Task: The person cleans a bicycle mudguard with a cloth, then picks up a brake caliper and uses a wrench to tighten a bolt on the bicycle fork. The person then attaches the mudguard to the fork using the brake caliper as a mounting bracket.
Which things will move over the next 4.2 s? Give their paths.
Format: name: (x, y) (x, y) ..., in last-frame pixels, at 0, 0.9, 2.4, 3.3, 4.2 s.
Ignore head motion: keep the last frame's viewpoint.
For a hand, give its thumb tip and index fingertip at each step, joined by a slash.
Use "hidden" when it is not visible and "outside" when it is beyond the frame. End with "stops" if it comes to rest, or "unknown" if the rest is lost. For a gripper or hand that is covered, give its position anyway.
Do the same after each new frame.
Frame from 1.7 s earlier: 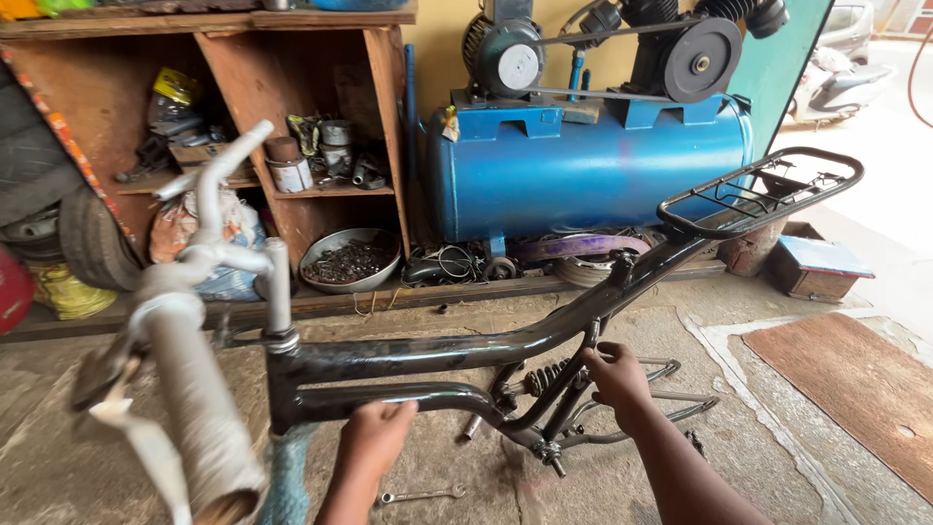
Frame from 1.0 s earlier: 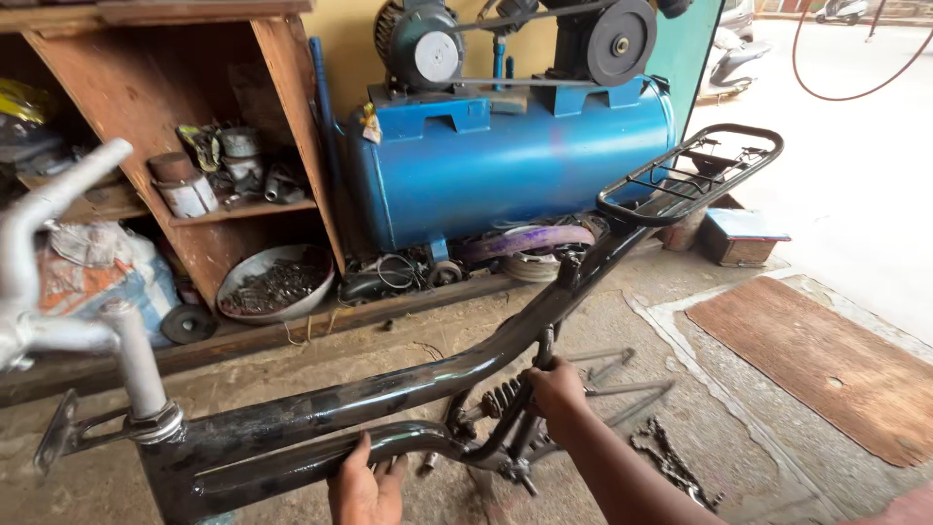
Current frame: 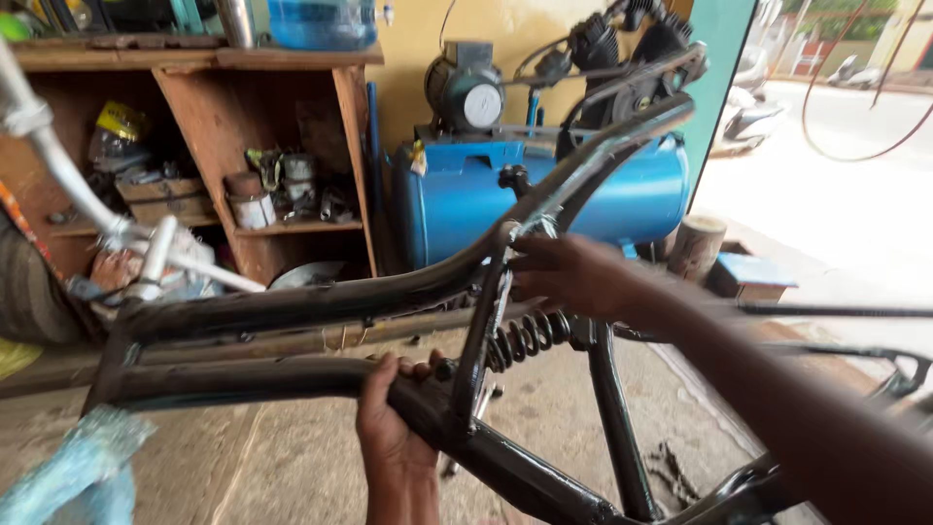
black bicycle frame with silver fork: (466, 350) (430, 353) (410, 397) (375, 447) (335, 441)
blue bubble wrap sleeve: (58, 481) (106, 471) hidden outside outside
blue bubble wrap sleeve: (117, 496) hidden hidden outside outside
left hand: (397, 356)/(397, 360) (339, 374)/(353, 377) (307, 434)/(323, 423) outside outside
right hand: (524, 276)/(508, 249) (709, 238)/(703, 243) (593, 276)/(592, 260) (430, 392)/(430, 383) (201, 500)/(220, 457)

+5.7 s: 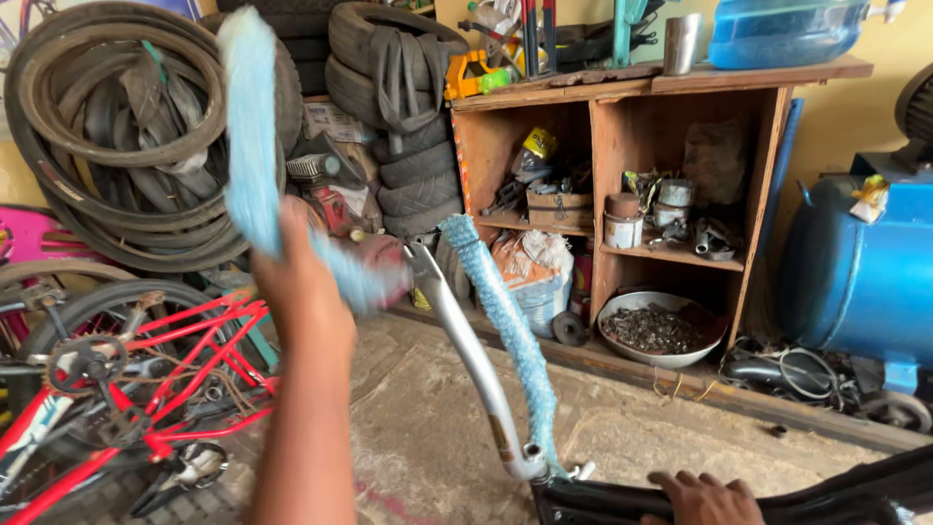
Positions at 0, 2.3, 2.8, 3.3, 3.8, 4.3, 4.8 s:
black bicycle frame with silver fork: (773, 508) (487, 381) (487, 381) (487, 381) (472, 409) (461, 383) (461, 383)
blue bubble wrap sleeve: (259, 190) hidden (568, 456) (644, 351) (441, 187) (376, 156) (311, 131)
blue bubble wrap sleeve: (510, 328) (500, 304) (483, 323) stops
left hand: (291, 213)/(291, 206) (445, 209)/(456, 215) (432, 243)/(462, 257) (408, 354)/(434, 360) (426, 311)/(441, 299) (386, 304)/(408, 298) (392, 291)/(384, 278)

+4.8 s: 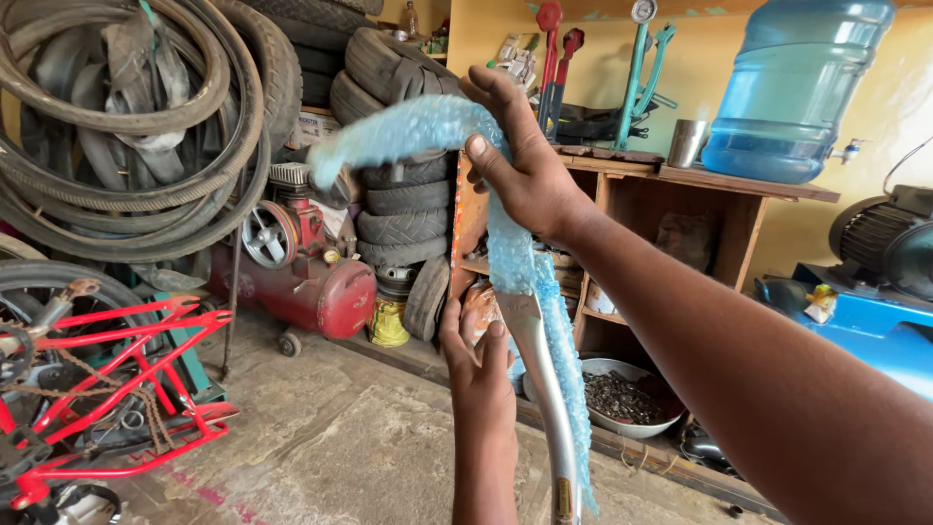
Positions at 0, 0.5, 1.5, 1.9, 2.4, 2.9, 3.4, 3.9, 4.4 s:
black bicycle frame with silver fork: (558, 445) (551, 441) outside stops
blue bubble wrap sleeve: (459, 128) (442, 234) (508, 342) (532, 363) (538, 392) (543, 411) (553, 431) (545, 381) (545, 381)
blue bubble wrap sleeve: (569, 379) (569, 379) (569, 379) (569, 379) (569, 379) (569, 379) (569, 379) (549, 393) (555, 400)
left hand: (489, 325)/(457, 307) (489, 304)/(495, 295) (529, 357)/(522, 355) (527, 374)/(528, 373) (484, 288)/(511, 305) (470, 307)/(498, 297) (483, 321)/(503, 319) (482, 273)/(500, 275) (496, 277)/(501, 276)
right hand: (470, 141)/(480, 68) (459, 219)/(472, 149) (549, 394)/(543, 415) (521, 366)/(526, 341) (539, 378)/(528, 364) (490, 289)/(483, 301) (503, 330)/(500, 330) (508, 282)/(509, 284) (515, 284)/(518, 289)

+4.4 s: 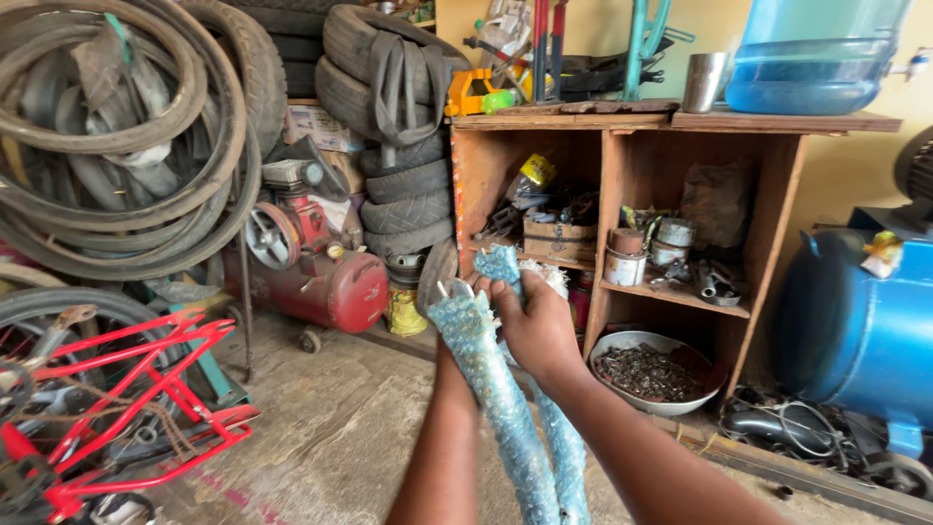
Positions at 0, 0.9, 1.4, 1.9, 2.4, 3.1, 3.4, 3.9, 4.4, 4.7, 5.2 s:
blue bubble wrap sleeve: (503, 408) (503, 408) (503, 408) (503, 408) (515, 424) (516, 441) stops
blue bubble wrap sleeve: (554, 416) (561, 415) (564, 408) (566, 417) (545, 370) (561, 411) (561, 411) hidden hidden hidden hidden
left hand: (481, 272)/(491, 269) (478, 283)/(485, 287) (464, 286)/(482, 292) (478, 316)/(485, 314) outside/(563, 521) (468, 521)/outside outside unknown
right hand: (495, 283)/(502, 287) (500, 277)/(520, 273) (500, 268)/(517, 267) (533, 330)/(551, 300) (571, 503)/(563, 502) (605, 442)/(604, 400) outside unknown

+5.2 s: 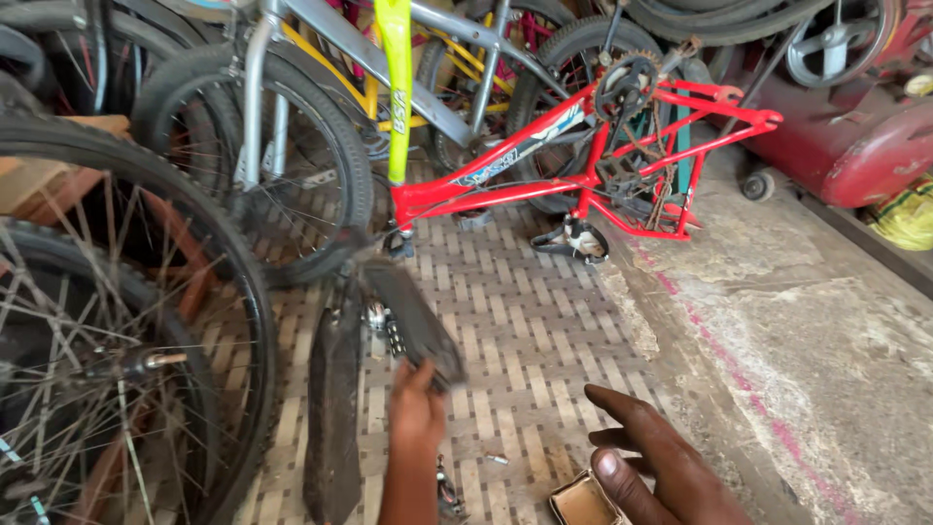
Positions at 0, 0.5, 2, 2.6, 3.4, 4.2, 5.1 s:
black mudguard with red reflector: (401, 306) (653, 295) outside (714, 458) outside hidden hidden
metal brake caliper: (449, 493) (449, 493) (449, 493) (460, 483) (645, 516) hidden hidden
left hand: (424, 366)/(420, 348) (559, 483)/(557, 457) outside (444, 486)/(441, 462) (639, 514)/(635, 497) outside unknown
right hand: (598, 449)/(596, 392) (598, 438)/(672, 377) outside/(810, 510) outside/(804, 455) outside unknown

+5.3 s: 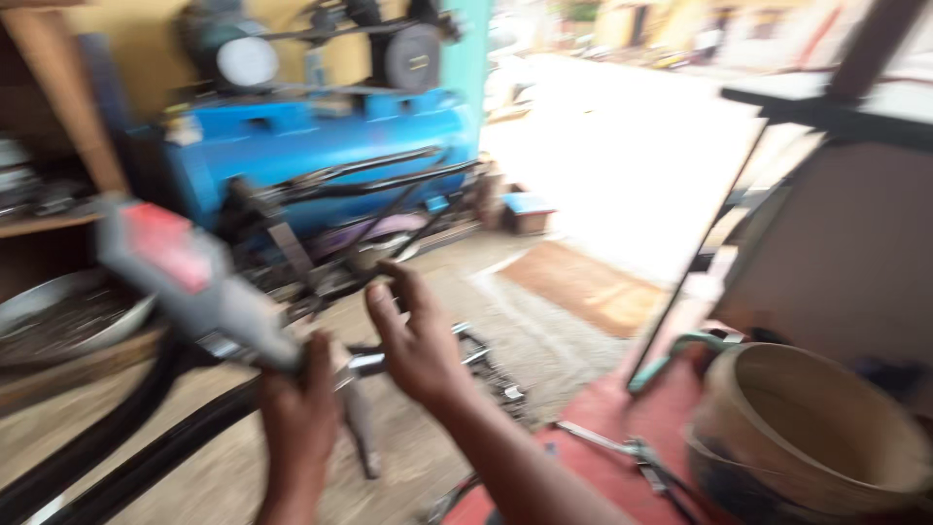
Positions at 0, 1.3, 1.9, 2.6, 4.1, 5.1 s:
black mudguard with red reflector: (270, 335) (697, 295) (552, 158) outside hidden hidden
metal brake caliper: hidden (744, 307) (601, 165) outside hidden hidden
left hand: (323, 337)/(323, 345) (737, 330)/(725, 303) (602, 193)/(602, 186) outside unknown
right hand: (375, 292)/(383, 266) outside (737, 165)/(747, 91) outside unknown

